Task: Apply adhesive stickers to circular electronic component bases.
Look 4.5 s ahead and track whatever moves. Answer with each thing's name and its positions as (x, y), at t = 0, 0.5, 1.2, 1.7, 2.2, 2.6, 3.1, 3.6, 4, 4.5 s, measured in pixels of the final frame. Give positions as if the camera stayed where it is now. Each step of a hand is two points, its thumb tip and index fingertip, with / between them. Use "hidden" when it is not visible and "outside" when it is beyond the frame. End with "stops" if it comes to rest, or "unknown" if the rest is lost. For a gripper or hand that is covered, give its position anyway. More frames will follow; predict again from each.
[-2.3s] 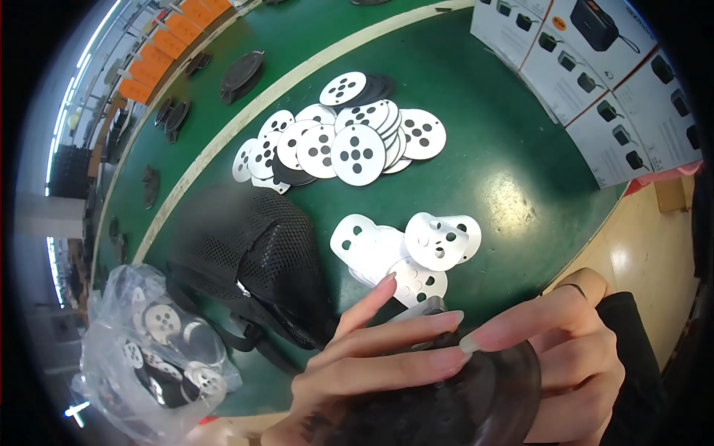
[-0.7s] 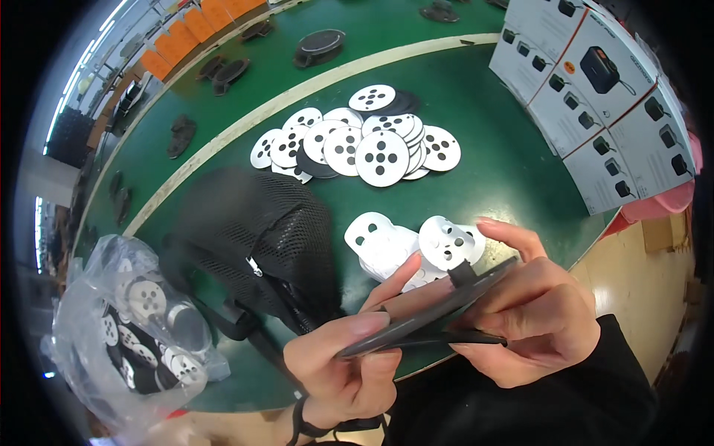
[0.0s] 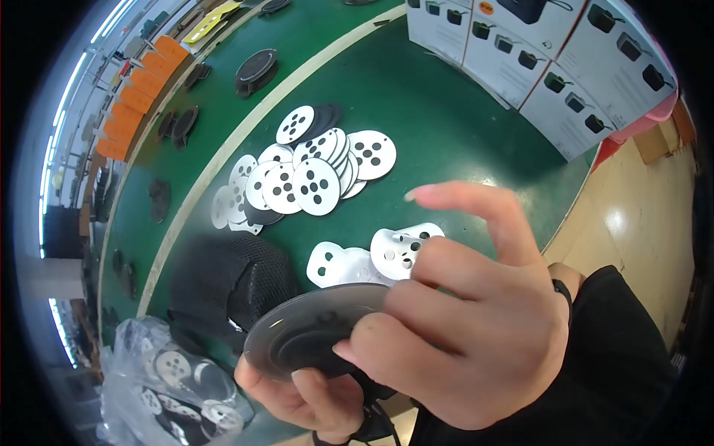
round smoky plastic base: (324, 329) (299, 323) (199, 89) (181, 56) stops
round smoky plastic base: (257, 68) (257, 68) (257, 68) (285, 36) (294, 33) (382, 68) stops
round smoky plastic base: (160, 198) (160, 198) (160, 198) (160, 198) (160, 198) (160, 198) (166, 152) (193, 97) (409, 92) (421, 97)
round black adhesive pad: (318, 343) (305, 338) (196, 87) (181, 53) stops
round adhesive pad with holes: (316, 186) (316, 186) (316, 186) (316, 186) (316, 186) (316, 186) (316, 186) (316, 186) (316, 186) (281, 233)
left hand: (305, 373)/(243, 329) (292, 371)/(237, 321) (338, 320)/(234, 275) (363, 315)/(289, 257) (377, 307)/(346, 258) (393, 313)/(376, 267) (398, 319)/(388, 276) (399, 318)/(401, 286) (379, 305)/(386, 274) (301, 301)/(216, 249)
right hand: (366, 335)/(407, 340) (341, 327)/(372, 301) (245, 77)/(256, 89) (303, 37)/(324, 24) (303, 34)/(308, 36) (390, 71)/(373, 56) (202, 151)/(214, 131) (269, 73)/(263, 53) (411, 85)/(402, 45) (277, 217)/(277, 190)

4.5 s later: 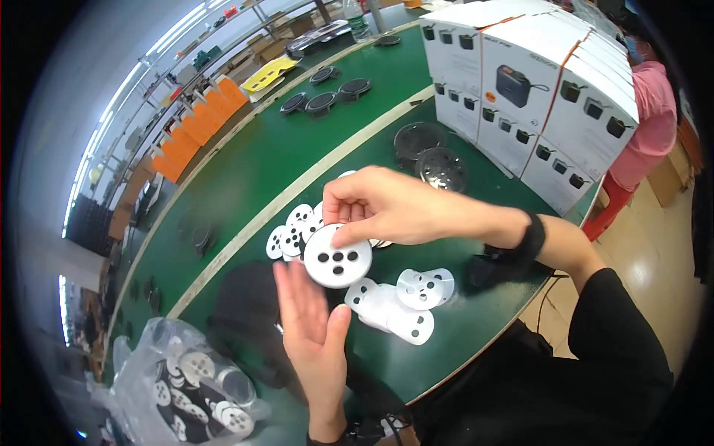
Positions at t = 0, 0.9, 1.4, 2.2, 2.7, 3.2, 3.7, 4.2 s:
round adhesive pad with holes: (337, 256) (339, 316) (346, 325) (356, 320) (378, 305) (387, 301) (393, 293) (325, 288)
white backing paper with holes: hidden hidden hidden hidden hidden hidden (399, 283) (429, 288)
left hand: (344, 305)/(285, 262) (355, 375)/(321, 331) (346, 376)/(303, 338) (358, 367)/(341, 322) (366, 356)/(351, 321) (358, 344)/(362, 328) (373, 316)/(374, 313) (296, 304)/(305, 299)
right hand: (337, 244)/(338, 228) (348, 364)/(354, 354) (369, 382)/(374, 373) (377, 381)/(379, 363) (395, 354)/(396, 340) (403, 341)/(404, 337) (413, 326)/(428, 320) (463, 320)/(455, 312)

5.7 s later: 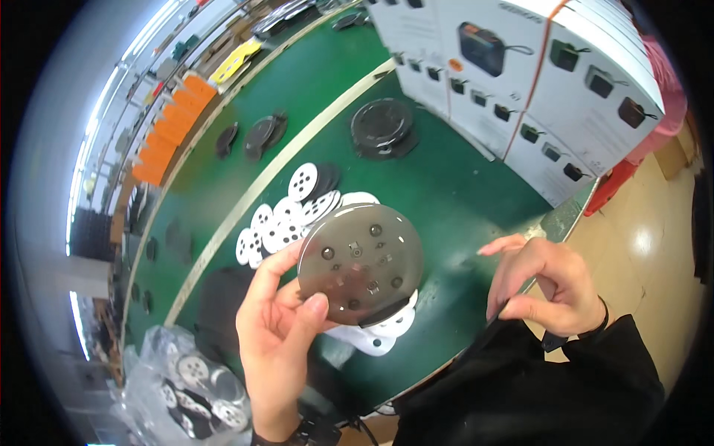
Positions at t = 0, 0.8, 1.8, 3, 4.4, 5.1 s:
round smoky plastic base: (360, 264) (327, 391) (344, 404) (305, 398) (276, 368) (257, 370)
round adhesive pad with holes: (482, 338) (331, 428) hidden (327, 427) (310, 380) (247, 378)
left hand: (330, 295)/(314, 247) (310, 423)/(305, 383) (270, 412)/(345, 365) (249, 419)/(338, 362) (300, 392)/(279, 370) (305, 387)/(268, 360)
right hand: (502, 311)/(504, 294) (380, 404)/(360, 417) (387, 410)/(369, 425) (359, 420)/(344, 445) (353, 383)/(325, 368) (344, 354)/(338, 353)

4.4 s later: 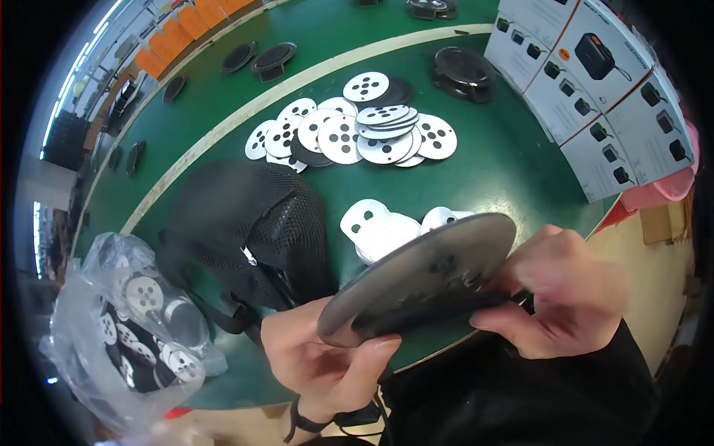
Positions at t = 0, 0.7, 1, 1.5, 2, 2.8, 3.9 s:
round smoky plastic base: (418, 279) (550, 231) (527, 213) (375, 17) outside stops
round adhesive pad with holes: (430, 312) (557, 245) (535, 223) (375, 16) outside stops
round adhesive pad with holes: (366, 87) (366, 87) (366, 87) (366, 87) (349, 75) (315, 275) (323, 272)
left hand: (385, 339)/(343, 299) (376, 331)/(302, 284) (366, 306)/(306, 265) (392, 260)/(348, 196) (376, 262)/(310, 194) (283, 359)/(273, 277) (311, 346)/(268, 298)
right hand: (459, 323)/(501, 278) (462, 275)/(515, 255) (457, 234)/(485, 215) (384, 18)/(387, 32) (355, 76)/(360, 58) (330, 320)/(352, 319) (339, 330)/(356, 335)

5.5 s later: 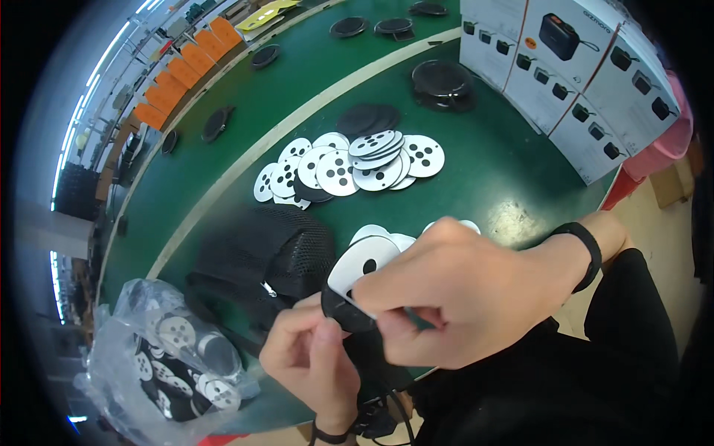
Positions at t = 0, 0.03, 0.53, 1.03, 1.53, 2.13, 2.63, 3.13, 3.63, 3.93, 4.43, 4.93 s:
round smoky plastic base: (442, 80) (442, 80) (442, 80) (442, 80) (443, 83) (423, 91) (430, 209) (419, 249) (450, 315) (460, 334) (457, 345) (433, 330)
round adhesive pad with holes: (355, 295) (354, 296) (353, 271) (430, 286) (556, 200) (569, 183) (538, 299) (493, 286) (468, 353) (466, 353) (463, 354) (459, 355)
white backing paper with holes: (363, 265) (365, 268) (456, 231) (466, 268) stops
left hand: (325, 328)/(327, 309) (322, 326)/(328, 311) (308, 290)/(323, 285) (392, 263)/(403, 264) (443, 90)/(405, 63) (414, 93)/(396, 73) (393, 238)/(362, 214) (371, 278)/(364, 236) (385, 350)/(347, 322) (318, 371)/(379, 310) (337, 345)/(413, 306) (358, 343)/(436, 312)
right hand: (401, 318)/(412, 318) (412, 314)/(419, 314) (500, 266)/(511, 263) (439, 265)/(415, 254) (580, 194)/(596, 176) (589, 183)/(602, 168) (562, 267)/(566, 258) (532, 263)/(542, 251) (511, 326)/(525, 340) (503, 353)/(524, 321) (518, 380)/(535, 347) (492, 359)/(529, 331)

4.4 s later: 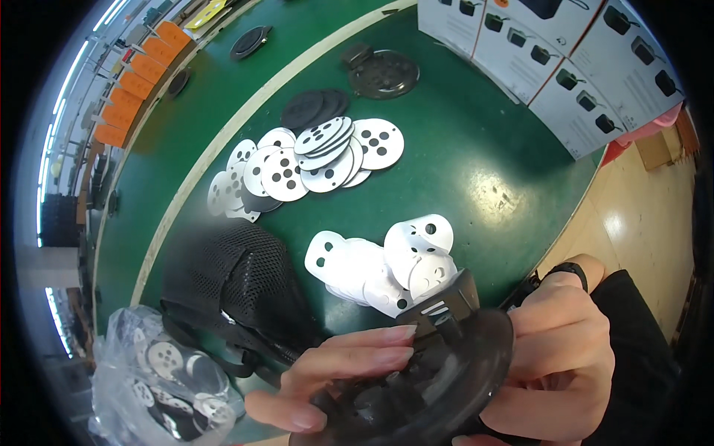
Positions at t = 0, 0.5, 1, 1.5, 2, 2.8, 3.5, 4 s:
round smoky plastic base: (418, 385) (392, 365) (361, 360) (341, 360) (369, 359) (378, 357) outside (222, 99)
round adhesive pad with holes: (407, 426) (403, 424) (376, 388) (355, 389) outside hidden hidden (221, 98)
left hand: (298, 379)/(376, 327) (323, 371)/(407, 325) (390, 402)/(284, 354) (366, 367)/(297, 349) (352, 363)/(283, 325) (340, 351)/(277, 312) (348, 350)/(297, 320) (366, 306)/(310, 244)
right hand: (478, 440)/(497, 417) (450, 417)/(485, 415) (439, 369)/(464, 358) (425, 337)/(452, 338) (405, 320)/(437, 320) (402, 287)/(449, 237) (364, 327)/(405, 282) (258, 85)/(269, 92)

